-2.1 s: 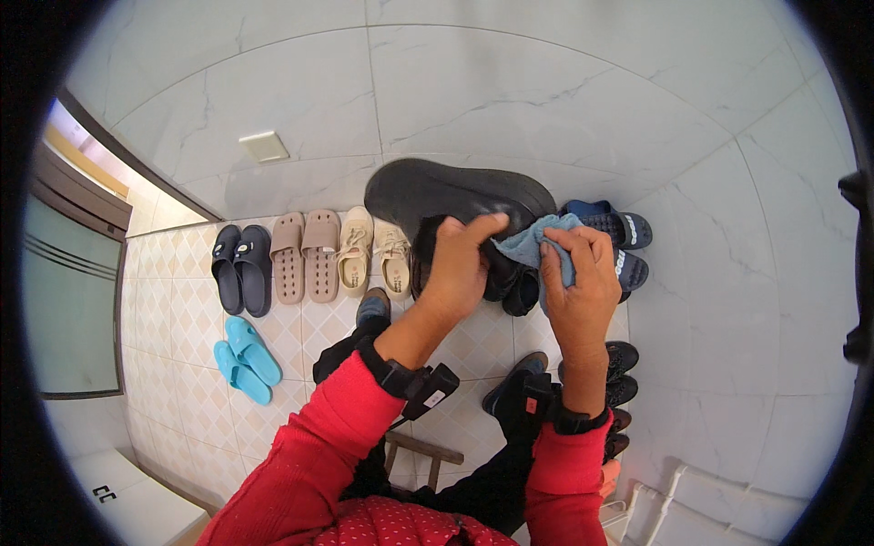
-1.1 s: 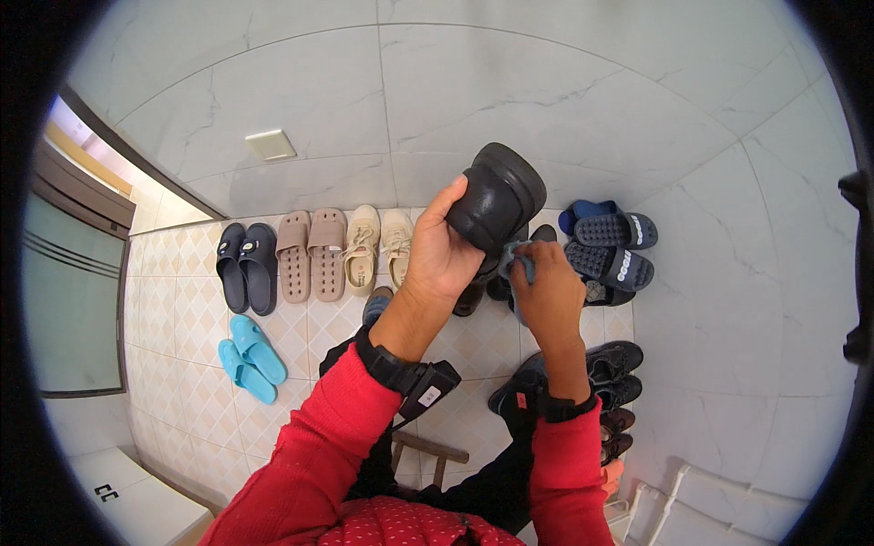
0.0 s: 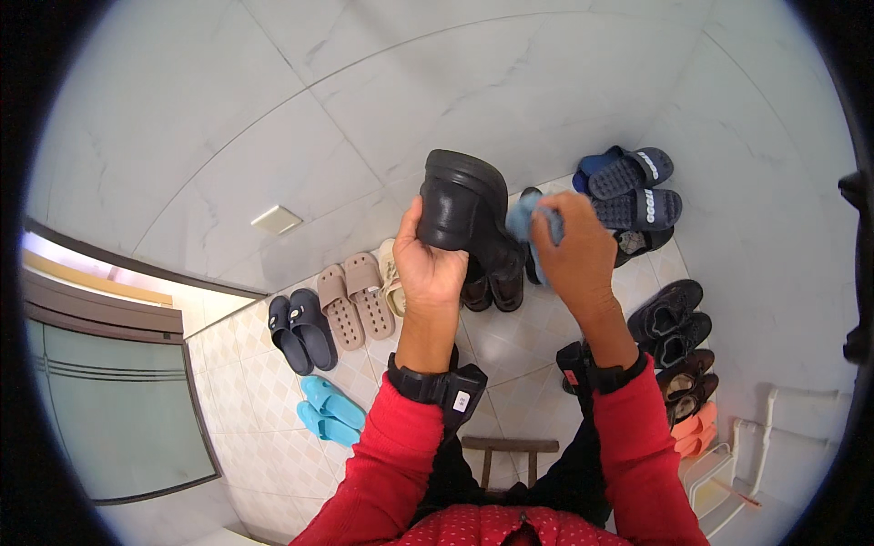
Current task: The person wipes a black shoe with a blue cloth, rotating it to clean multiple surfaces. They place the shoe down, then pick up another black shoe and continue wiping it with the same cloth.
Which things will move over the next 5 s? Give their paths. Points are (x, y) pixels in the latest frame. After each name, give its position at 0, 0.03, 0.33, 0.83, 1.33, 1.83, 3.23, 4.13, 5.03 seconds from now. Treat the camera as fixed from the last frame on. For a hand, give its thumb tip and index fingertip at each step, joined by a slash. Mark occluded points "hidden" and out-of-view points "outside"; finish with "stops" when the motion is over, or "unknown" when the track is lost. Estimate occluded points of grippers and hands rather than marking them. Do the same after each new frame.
black leather slip-on shoe: (468, 212) (470, 211) (471, 204) (512, 239) (584, 286) (644, 281) stops
blue cloth: (530, 221) (535, 216) (494, 232) (491, 355) (487, 414) (494, 407) (503, 408) stops
left hand: (412, 200)/(425, 186) (414, 200)/(428, 186) (432, 204)/(450, 190) (510, 226)/(530, 217) (611, 351)/(606, 345) (635, 313)/(637, 304) (773, 497)/(770, 496) (769, 499)/(764, 496) (766, 488)/(760, 485)
right hand: (531, 234)/(538, 227) (537, 222)/(546, 215) (507, 230)/(516, 213) (469, 383)/(465, 374) (462, 433)/(456, 421) (456, 415)/(449, 402) (495, 422)/(486, 406) stops

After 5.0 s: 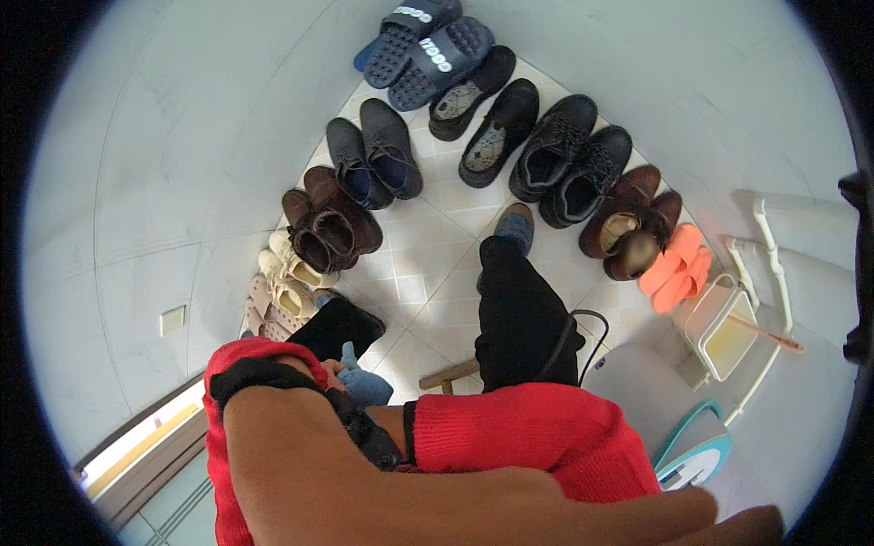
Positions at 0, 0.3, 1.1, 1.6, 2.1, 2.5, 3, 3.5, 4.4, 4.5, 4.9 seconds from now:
black leather slip-on shoe: (472, 94) (472, 94) (473, 86) (470, 90) (453, 127) (448, 175) (450, 169) (191, 145) (175, 279) (186, 271) (201, 287)
blue cloth: (363, 382) (366, 380) (401, 389) (422, 385) (417, 383) (414, 389) (419, 401) (403, 350) (167, 280) (169, 266) (189, 187)
left hand: outside outside/(644, 541) (450, 115)/(454, 104) (457, 144)/(459, 120) (447, 178)/(449, 172) (460, 231)/(451, 229) (442, 177)/(452, 182) (168, 245)/(207, 171) (183, 290)/(188, 254) (197, 283)/(206, 250) (213, 292)/(224, 255)
right hand: (343, 407)/(336, 391) (341, 406)/(333, 391) (359, 408)/(348, 393) (369, 403)/(356, 388) (375, 404)/(359, 384) (378, 412)/(365, 398) (379, 428)/(372, 415) (357, 390)/(359, 381) (182, 273)/(163, 268) (178, 257)/(161, 253) (174, 170)/(174, 154)

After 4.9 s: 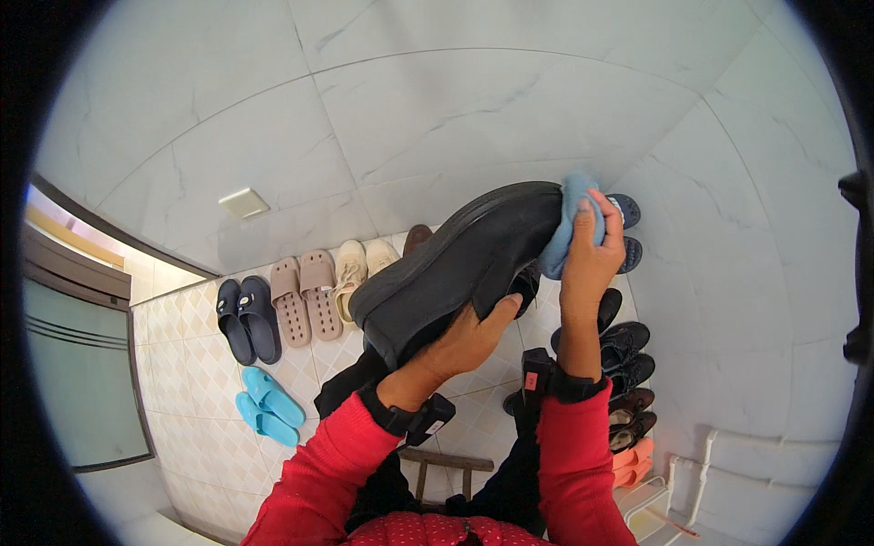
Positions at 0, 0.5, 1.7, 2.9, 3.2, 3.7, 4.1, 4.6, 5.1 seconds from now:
black leather slip-on shoe: (460, 265) (448, 269) (440, 267) (464, 263) (442, 282) (453, 272) (470, 260) (485, 248) (470, 217)
blue cloth: (571, 221) (531, 207) (491, 228) (576, 225) (474, 270) (536, 221) (574, 214) (587, 215) (474, 239)
left hand: (515, 296)/(516, 273) (507, 299)/(506, 285) (501, 301)/(497, 280) (510, 298)/(511, 278) (517, 310)/(510, 295) (503, 299)/(498, 286) (501, 291)/(508, 273) (480, 285)/(494, 257) (432, 241)/(459, 214)
right hand: (583, 205)/(587, 196) (545, 208)/(554, 195) (512, 228)/(520, 217) (588, 211)/(594, 205) (493, 259)/(495, 244) (539, 221)/(547, 210) (576, 208)/(585, 200) (590, 206)/(600, 197) (468, 254)/(479, 237)

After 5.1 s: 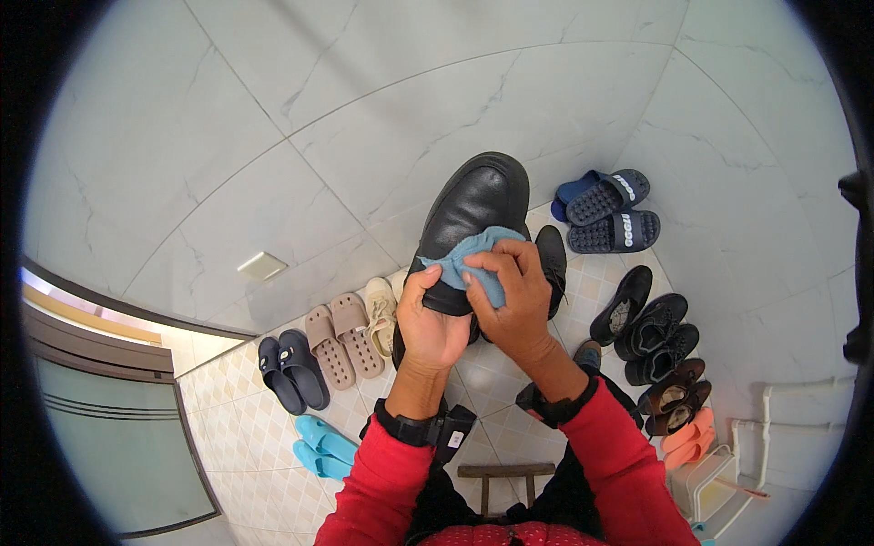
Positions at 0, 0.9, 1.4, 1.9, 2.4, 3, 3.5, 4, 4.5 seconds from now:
black leather slip-on shoe: (467, 239) (452, 297) (463, 284) (462, 285) (480, 263) (482, 257) (454, 236) (469, 272) (460, 285)
blue cloth: (475, 259) (502, 238) (558, 211) (557, 211) (579, 203) (564, 205) (473, 257) (527, 210) (551, 212)
left hand: (435, 271)/(456, 238) (510, 314)/(513, 301) (511, 317)/(507, 306) (507, 311)/(501, 299) (490, 308)/(496, 296) (465, 295)/(483, 249) (434, 278)/(453, 235) (488, 301)/(501, 286) (509, 315)/(511, 314)
right hand: (474, 275)/(479, 257) (510, 238)/(511, 219) (556, 208)/(562, 192) (555, 208)/(560, 192) (582, 199)/(590, 187) (571, 199)/(581, 186) (478, 267)/(481, 250) (524, 222)/(531, 204) (549, 207)/(555, 193)

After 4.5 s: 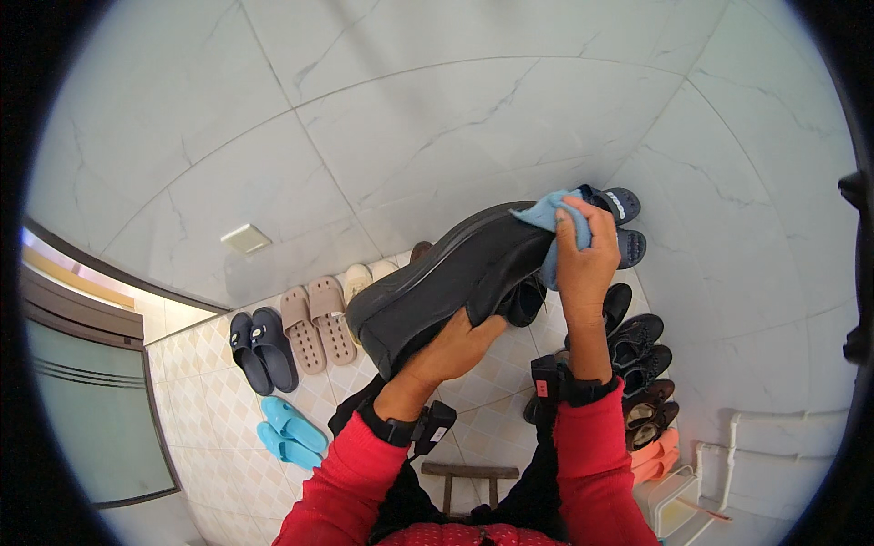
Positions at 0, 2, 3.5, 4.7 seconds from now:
black leather slip-on shoe: (453, 283) (467, 255) (431, 306) (467, 267)
blue cloth: (554, 221) (523, 229) (463, 302) (573, 219)
left hand: (500, 318)/(500, 316) (435, 265)/(466, 234) (503, 324)/(508, 303) (473, 315)/(491, 296)
right hand: (552, 216)/(561, 203) (518, 235)/(527, 218) (472, 300)/(465, 281) (582, 209)/(589, 199)

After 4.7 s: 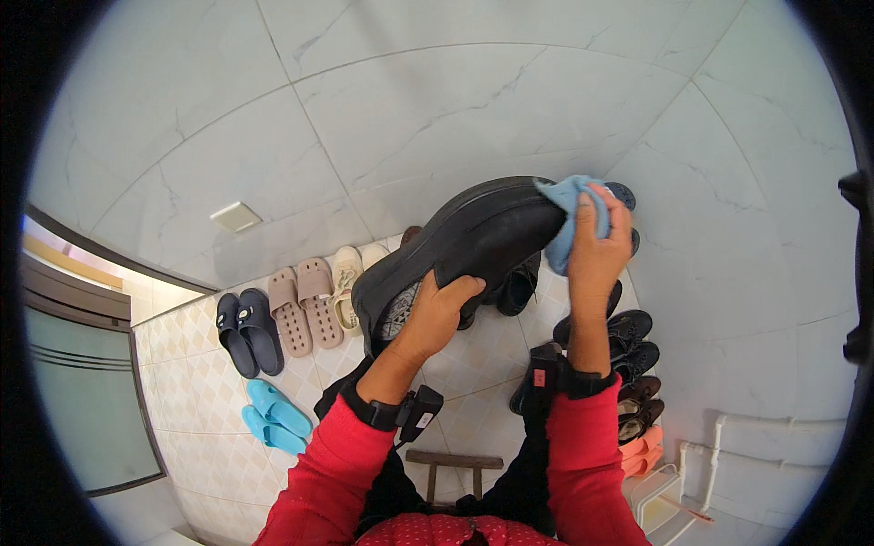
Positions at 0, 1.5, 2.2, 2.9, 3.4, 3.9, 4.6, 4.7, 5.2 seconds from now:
black leather slip-on shoe: (462, 251) (457, 254) (411, 285) (426, 267) (419, 270) (418, 279) (464, 276) (474, 268) (451, 272)
blue cloth: (571, 209) (553, 208) (433, 288) (537, 211) (519, 211) (455, 260) (544, 235) (576, 225) (557, 217)
left hand: (465, 300)/(484, 282) (468, 270)/(488, 253) (494, 306)/(496, 286) (482, 293)/(468, 282) (474, 299)/(463, 288) (485, 298)/(474, 287) (521, 295)/(504, 306) (524, 299)/(509, 300) (492, 309)/(487, 287)
right hand: (581, 199)/(588, 189) (562, 200)/(572, 188) (443, 292)/(436, 273) (542, 209)/(549, 194) (526, 216)/(532, 201) (461, 272)/(461, 254) (553, 226)/(558, 214) (581, 217)/(587, 206) (560, 207)/(567, 197)

